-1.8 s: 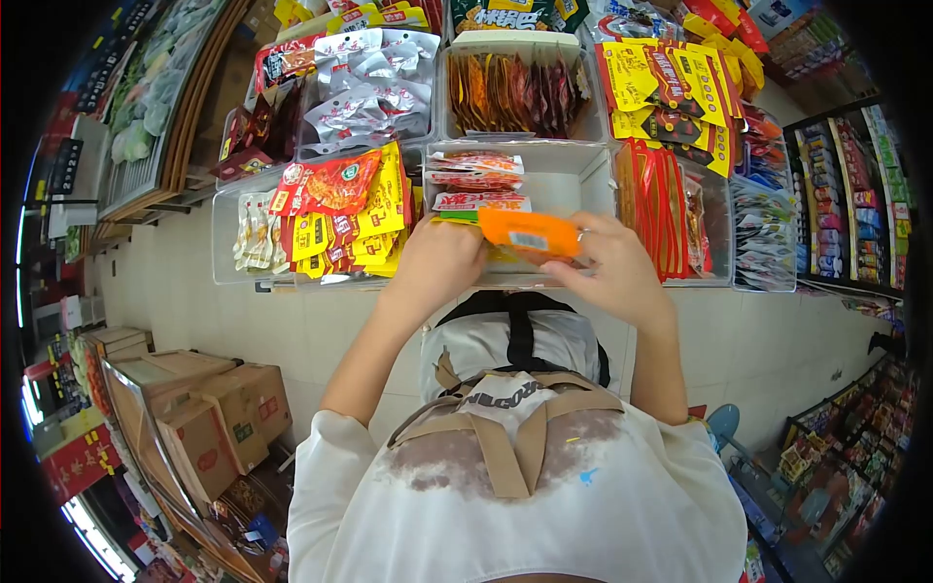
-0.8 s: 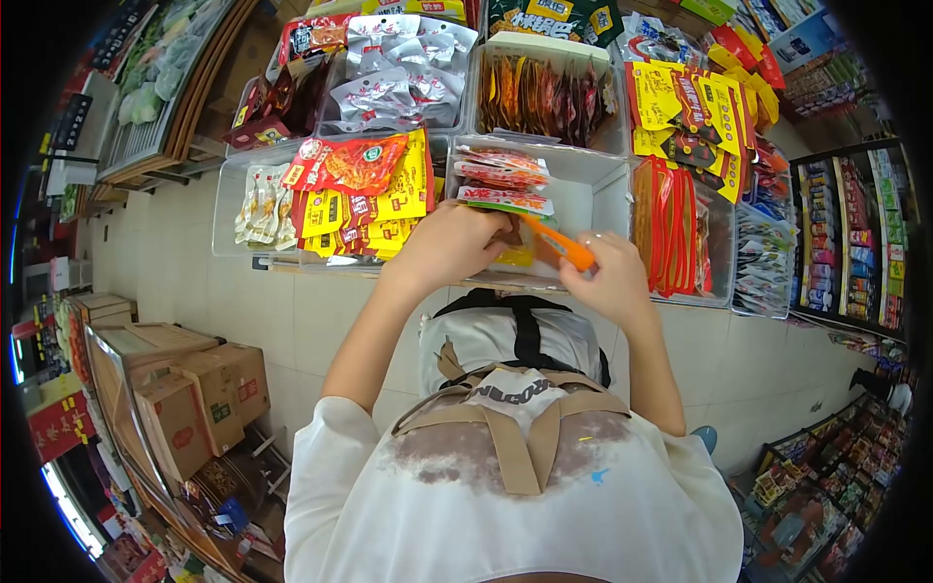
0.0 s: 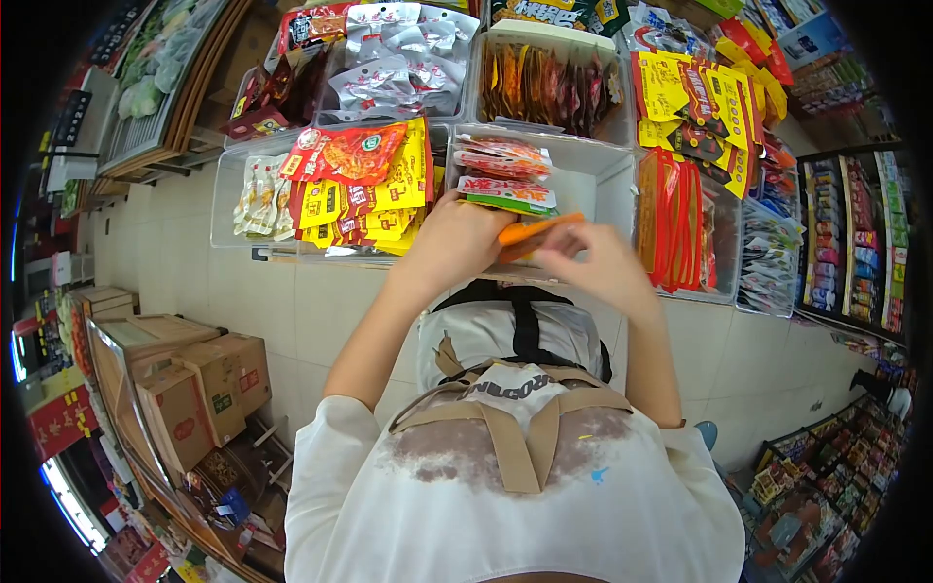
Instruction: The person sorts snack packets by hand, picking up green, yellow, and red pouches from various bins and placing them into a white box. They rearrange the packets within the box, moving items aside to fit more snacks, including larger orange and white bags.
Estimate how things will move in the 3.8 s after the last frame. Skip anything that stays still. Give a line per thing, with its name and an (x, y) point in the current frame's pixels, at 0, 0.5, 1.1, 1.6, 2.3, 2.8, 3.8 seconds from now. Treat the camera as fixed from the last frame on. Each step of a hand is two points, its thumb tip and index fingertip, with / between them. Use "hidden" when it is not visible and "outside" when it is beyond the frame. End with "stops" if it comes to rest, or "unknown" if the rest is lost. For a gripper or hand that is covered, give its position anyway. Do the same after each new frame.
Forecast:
orange snack packet with barcode: (534, 238) (515, 240) hidden hidden hidden (476, 222) (470, 203)
red-orange snack pouch: (345, 154) (345, 154) (345, 154) (345, 154) (345, 154) (355, 153) (491, 261)
small yellow-topped snack packet: hidden hidden (489, 218) (486, 211) (493, 214) (489, 200) (489, 195)
left hand: (501, 237)/(505, 222) (484, 235)/(484, 223) (504, 257)/(498, 243) (499, 240)/(505, 221) (274, 157)/(277, 151) (305, 145)/(297, 150) (467, 271)/(466, 264)
right hand: (538, 251)/(550, 240) (527, 239)/(539, 236) (516, 231)/(525, 225) (515, 263)/(516, 253) (484, 229)/(471, 226) (482, 205)/(458, 205) (484, 198)/(459, 205)

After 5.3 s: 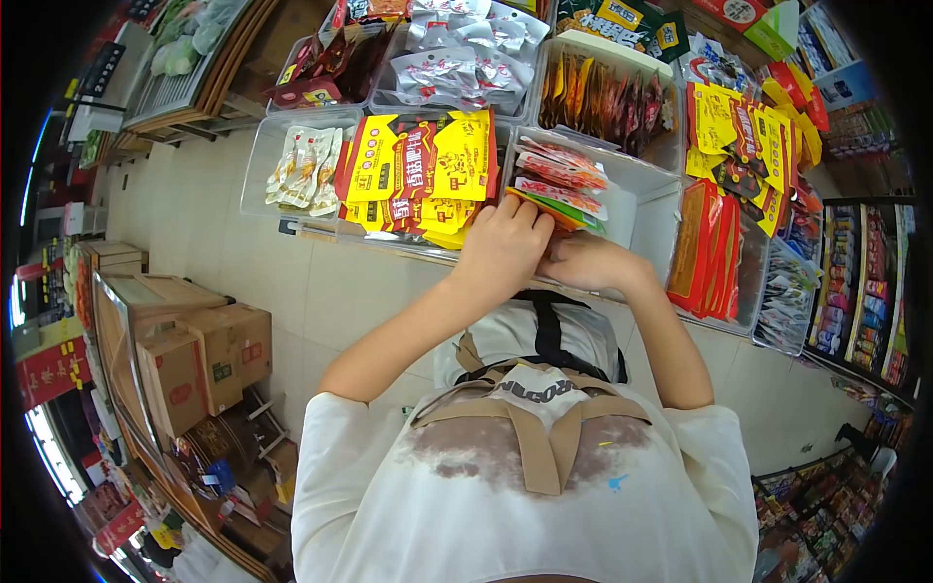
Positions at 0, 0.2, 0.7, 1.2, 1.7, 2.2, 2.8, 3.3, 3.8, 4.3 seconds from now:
clear and blue snack packet: hidden hidden hidden hidden (729, 69) (729, 69) (723, 71) (737, 63) (679, 264) (550, 255)
small yellow-topped snack packet: (545, 210) (567, 217) stops
left hand: (533, 242)/(535, 228) (534, 271)/(543, 254) (541, 238)/(592, 190) (540, 214)/(593, 170) (543, 209)/(586, 174) (542, 207)/(574, 181) (539, 206)/(572, 183) (545, 204)/(575, 176) (537, 212)/(584, 171) (542, 214)/(590, 172)
right hand: (534, 265)/(543, 258) (529, 265)/(527, 244) (530, 259)/(522, 242) (535, 262)/(535, 251) (759, 207)/(745, 180) (752, 124)/(746, 115) (738, 94)/(743, 76) (762, 87)/(769, 83) (722, 274)/(723, 264) (565, 258)/(565, 253)

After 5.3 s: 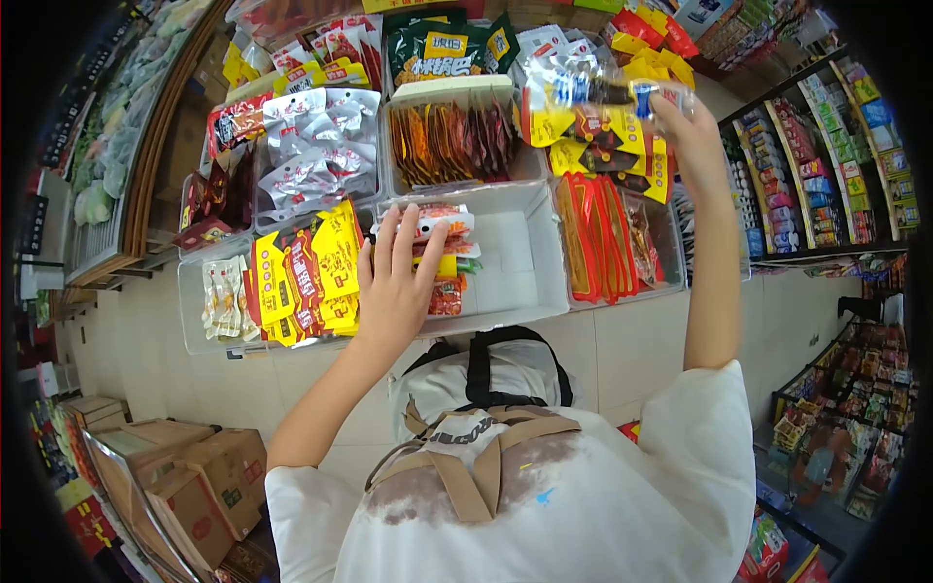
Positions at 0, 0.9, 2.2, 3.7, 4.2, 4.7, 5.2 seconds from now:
clear and blue snack packet: (605, 93) (568, 59) stops
yellow and red snack pouch: (586, 122) (583, 113) (538, 219) (503, 201) stops
yellow and red snack pouch: hidden hidden (593, 119) (602, 133) (602, 125) (623, 130) (618, 184)
right hand: (648, 99)/(639, 92) (615, 98)/(631, 85) (548, 191)/(536, 194) (624, 99)/(646, 97) (620, 110)/(631, 116) (652, 109)/(637, 102) (624, 175)/(579, 148)

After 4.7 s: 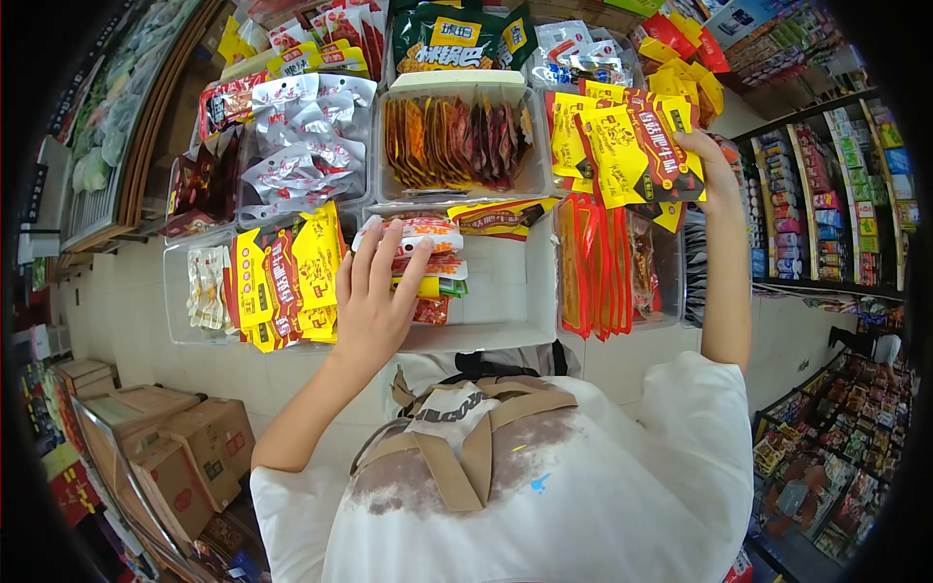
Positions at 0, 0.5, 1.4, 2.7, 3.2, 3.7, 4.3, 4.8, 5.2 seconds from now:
yellow and red snack pouch: (641, 150) (631, 262) (488, 245) (494, 228) (494, 228) (494, 228) hidden hidden hidden
yellow and red snack pouch: hidden (602, 135) (602, 135) (602, 135) (610, 134) (561, 227) (495, 251) (510, 228) (509, 231)
right hand: (677, 132)/(662, 120) (640, 252)/(592, 202) (516, 258)/(505, 245) (582, 193)/(582, 182) (648, 136)/(665, 135) (630, 165)/(617, 128) (522, 267)/(510, 234) (516, 284)/(515, 270) (497, 306)/(497, 288)

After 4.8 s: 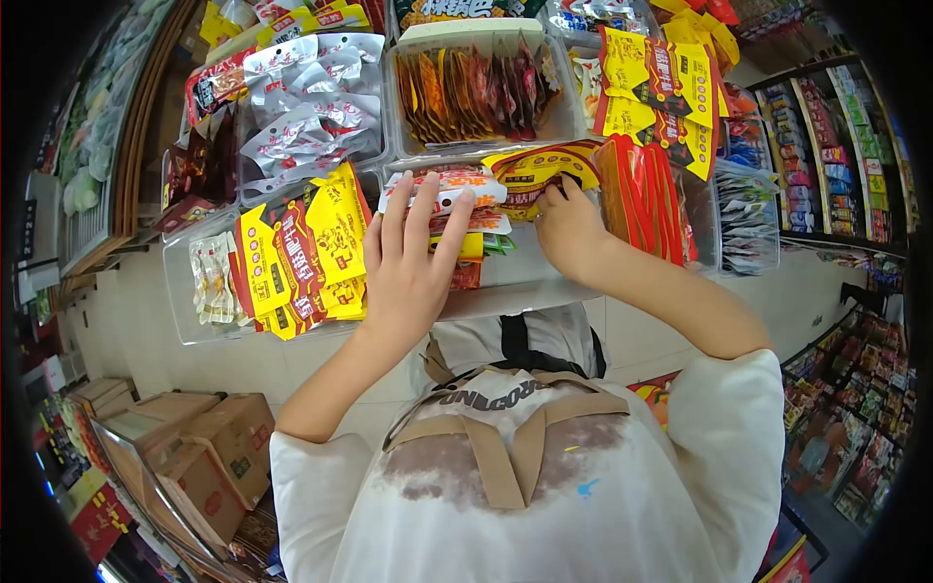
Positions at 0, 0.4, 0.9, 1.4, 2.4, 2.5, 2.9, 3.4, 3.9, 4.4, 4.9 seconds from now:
yellow and red snack pouch: (659, 74) (659, 74) (648, 75) (631, 72) (559, 234) (560, 230) (550, 199) (537, 195) (539, 188) (548, 203) (548, 203)
yellow and red snack pouch: (656, 133) (656, 133) (656, 133) (656, 133) (656, 133) (656, 133) (656, 133) (656, 133) (656, 133) (656, 133) (645, 108)
right hand: (553, 238)/(549, 224) (540, 262)/(536, 242) (695, 88)/(713, 100) (670, 91)/(689, 93) (589, 190)/(569, 168) (582, 186)/(562, 160) (567, 258)/(555, 247) (558, 271)/(551, 263) (545, 261)/(536, 249) (618, 176)/(596, 161) (685, 134)/(705, 140)

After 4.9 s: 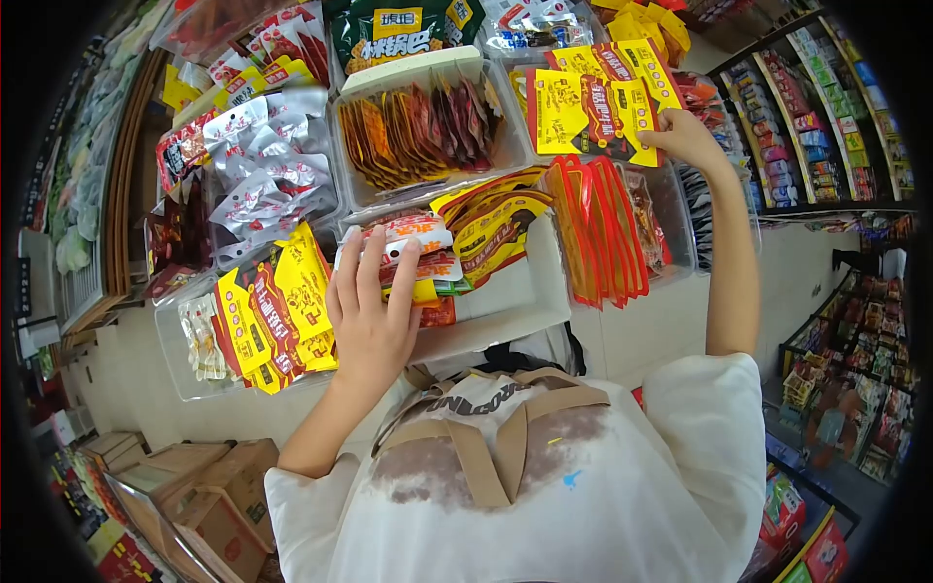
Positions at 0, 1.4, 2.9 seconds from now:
yellow and red snack pouch: (595, 117) (495, 256) (500, 242)
right hand: (640, 136)/(662, 138) (535, 281)/(524, 272) (526, 323)/(507, 300)

